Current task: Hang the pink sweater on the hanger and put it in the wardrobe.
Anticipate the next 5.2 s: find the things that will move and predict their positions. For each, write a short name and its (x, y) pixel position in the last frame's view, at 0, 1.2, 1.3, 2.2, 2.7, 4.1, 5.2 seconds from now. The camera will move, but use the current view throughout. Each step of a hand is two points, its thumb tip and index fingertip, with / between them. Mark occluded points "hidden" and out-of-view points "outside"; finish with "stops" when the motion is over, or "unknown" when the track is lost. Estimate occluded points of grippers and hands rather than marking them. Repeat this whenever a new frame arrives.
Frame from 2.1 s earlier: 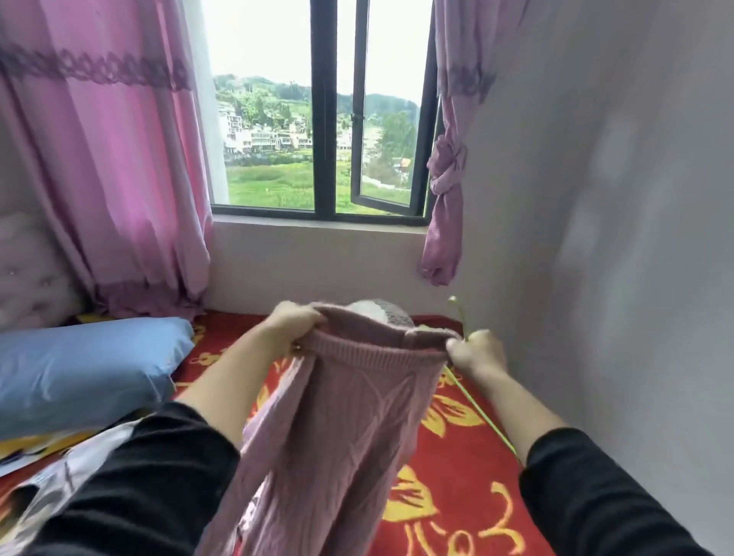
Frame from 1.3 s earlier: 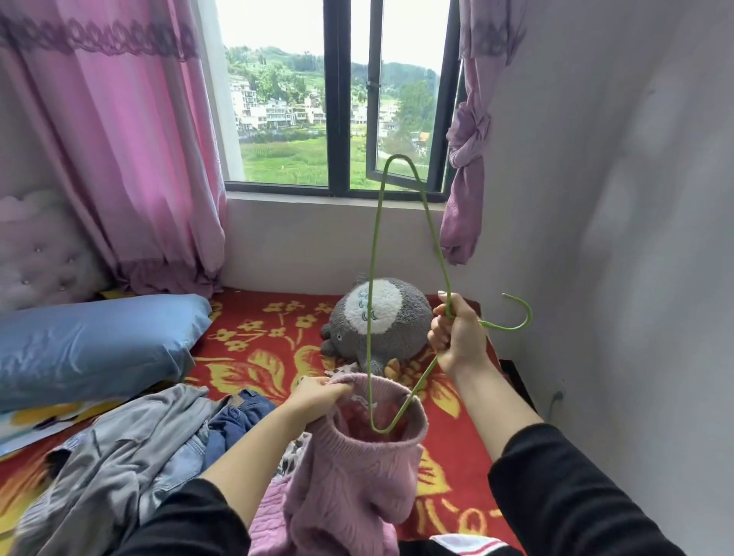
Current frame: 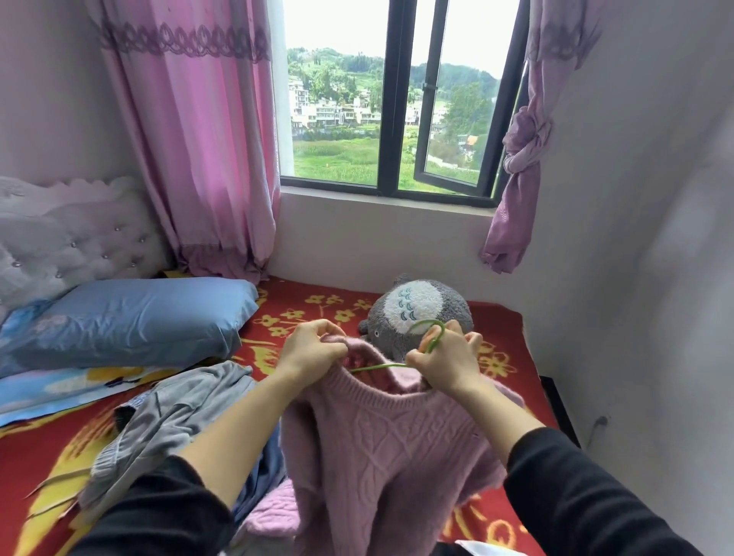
pink knit sweater: (390, 459) outside outside hidden hidden hidden hidden
green wire hanger: (396, 365) outside outside hidden hidden hidden hidden
left hand: (345, 352)/(347, 343) outside unknown
right hand: (412, 351)/(420, 357) outside outside unknown

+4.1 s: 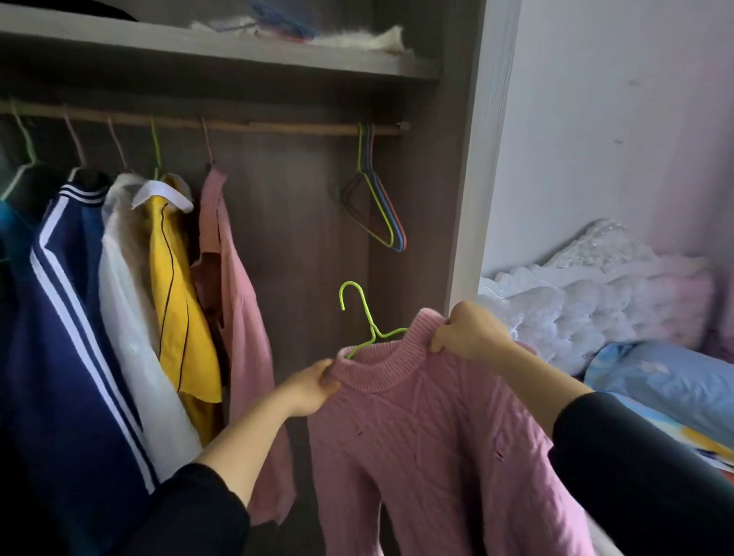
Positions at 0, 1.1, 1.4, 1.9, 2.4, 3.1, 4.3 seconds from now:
pink knit sweater: (436, 447) (292, 256) (283, 267) stops
green wire hanger: (376, 337) (260, 149) (245, 169) (238, 123) (238, 123) (238, 123) hidden
green wire hanger: (367, 209) (367, 209) (367, 209) (367, 209) (360, 209) (327, 210) outside
left hand: (341, 379)/(341, 367) (232, 177)/(221, 134) (223, 183)/(225, 134) (256, 163)/(257, 126) (275, 163)/(269, 114) (282, 163)/(269, 113) (565, 459)/(576, 445)
right hand: (429, 348)/(447, 344) (285, 166)/(290, 178) (269, 200)/(271, 204) (277, 193)/(285, 197) (369, 187)/(369, 171) (328, 177)/(329, 188) (669, 539)/outside

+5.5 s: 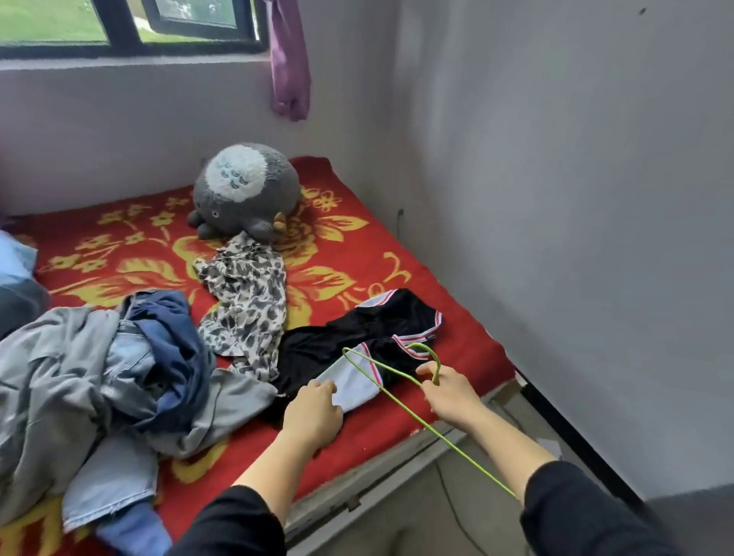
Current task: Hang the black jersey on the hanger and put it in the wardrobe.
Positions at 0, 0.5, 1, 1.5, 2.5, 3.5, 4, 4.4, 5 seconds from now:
green wire hanger: (419, 401) (465, 329) (460, 327) (442, 298) (363, 215) (343, 221) (347, 207) (335, 180) (279, 211)
black number 23 jersey: (350, 350) (350, 350) (350, 357) (347, 336) (327, 309) (316, 301) (315, 298) (306, 299) (298, 300)
left hand: (331, 403)/(334, 386) (399, 334)/(395, 332) (406, 342)/(396, 345) (384, 298)/(386, 298) (303, 208)/(303, 221) (324, 184)/(318, 202) (327, 176)/(313, 190) (307, 161)/(309, 167) (249, 196)/(254, 191)
right hand: (427, 385)/(413, 376) (468, 305)/(459, 305) (466, 312)/(461, 311) (461, 279)/(452, 278) (380, 179)/(376, 187) (352, 190)/(344, 191) (358, 187)/(359, 171) (334, 240)/(346, 238) (379, 219)/(381, 214)

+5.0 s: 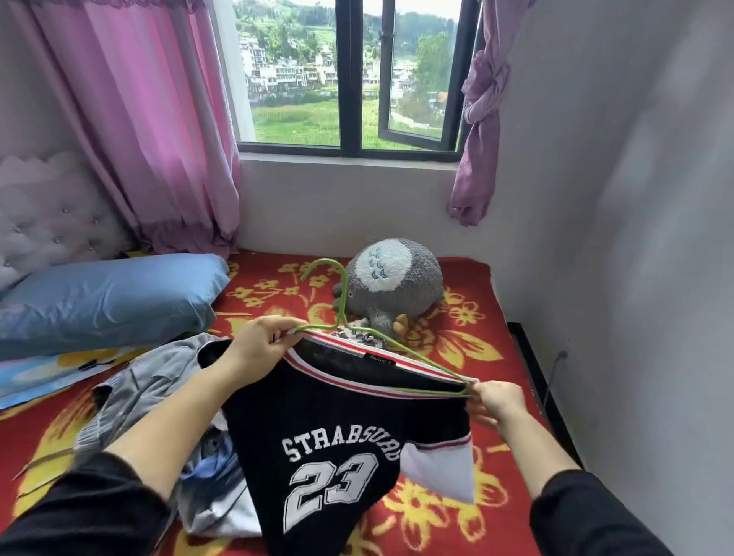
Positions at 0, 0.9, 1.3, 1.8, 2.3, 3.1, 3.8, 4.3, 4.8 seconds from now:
green wire hanger: (350, 344) (335, 293) (250, 226) outside hidden hidden hidden hidden hidden
black number 23 jersey: (333, 447) (340, 418) (319, 373) (197, 443) outside hidden hidden hidden hidden
left hand: (301, 335)/(310, 329) (296, 300)/(300, 293) (175, 271)/(188, 270) outside unknown
right hand: (471, 396)/(472, 394) (392, 305)/(395, 307) (332, 215)/(335, 222) (162, 281)/(179, 287) unknown

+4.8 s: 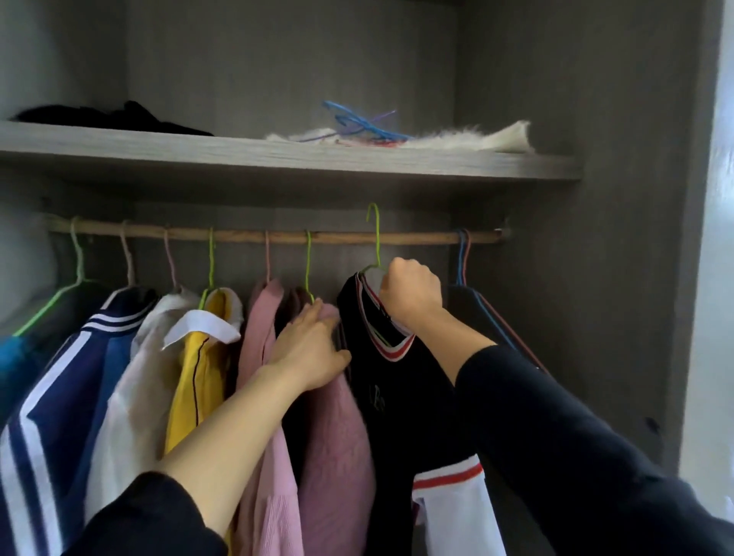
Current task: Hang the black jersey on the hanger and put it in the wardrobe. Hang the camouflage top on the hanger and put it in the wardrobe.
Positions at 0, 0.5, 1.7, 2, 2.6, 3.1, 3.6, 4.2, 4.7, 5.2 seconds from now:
green wire hanger: (377, 271) (348, 294) (351, 297) (351, 297) hidden hidden hidden hidden hidden hidden
black number 23 jersey: (419, 424) (388, 432) (387, 452) (387, 452) (387, 452) hidden hidden hidden hidden hidden
blue wire hanger: (482, 315) (482, 315) (432, 356) (453, 433) outside hidden hidden hidden hidden hidden
left hand: (347, 350)/(335, 307) (332, 352)/(332, 317) (335, 346)/(358, 296) (365, 334)/(369, 315) outside unknown
right hand: (389, 281)/(391, 283) (352, 298)/(364, 314) (421, 295)/(419, 292) (432, 362)/(430, 356) outside unknown

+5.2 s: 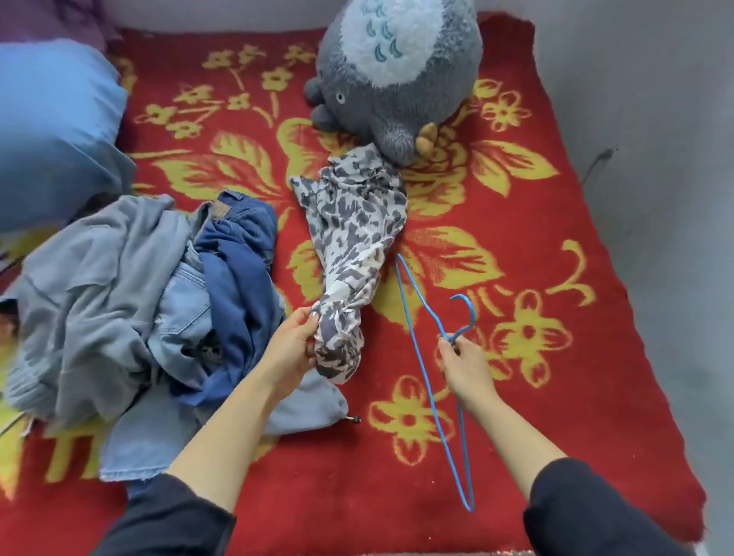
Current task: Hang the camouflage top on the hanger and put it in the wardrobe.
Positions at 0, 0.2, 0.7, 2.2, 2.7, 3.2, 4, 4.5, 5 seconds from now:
blue wire hanger: (438, 373) (433, 348) (434, 313) (490, 345) (543, 328) (703, 371) (612, 344) (540, 356) (508, 344)
camouflage top: (350, 246) (344, 264) (322, 307) (368, 311) (377, 303) (417, 291) (369, 329) (363, 345) (384, 340)
left hand: (318, 314)/(331, 313) (334, 296)/(337, 302) (246, 344)/(300, 265) (408, 142)/(495, 219) (330, 334)/(326, 348) (388, 316)/(391, 335) (294, 146)/(298, 179) (336, 139)/(332, 164) (390, 246)/(416, 159)
right hand: (441, 340)/(442, 358) (412, 348)/(415, 333) (391, 244)/(405, 275) (389, 292)/(378, 246) (494, 163)/(671, 100) outside (689, 221)/(665, 342) (572, 248)/(606, 336) (471, 238)/(478, 319)

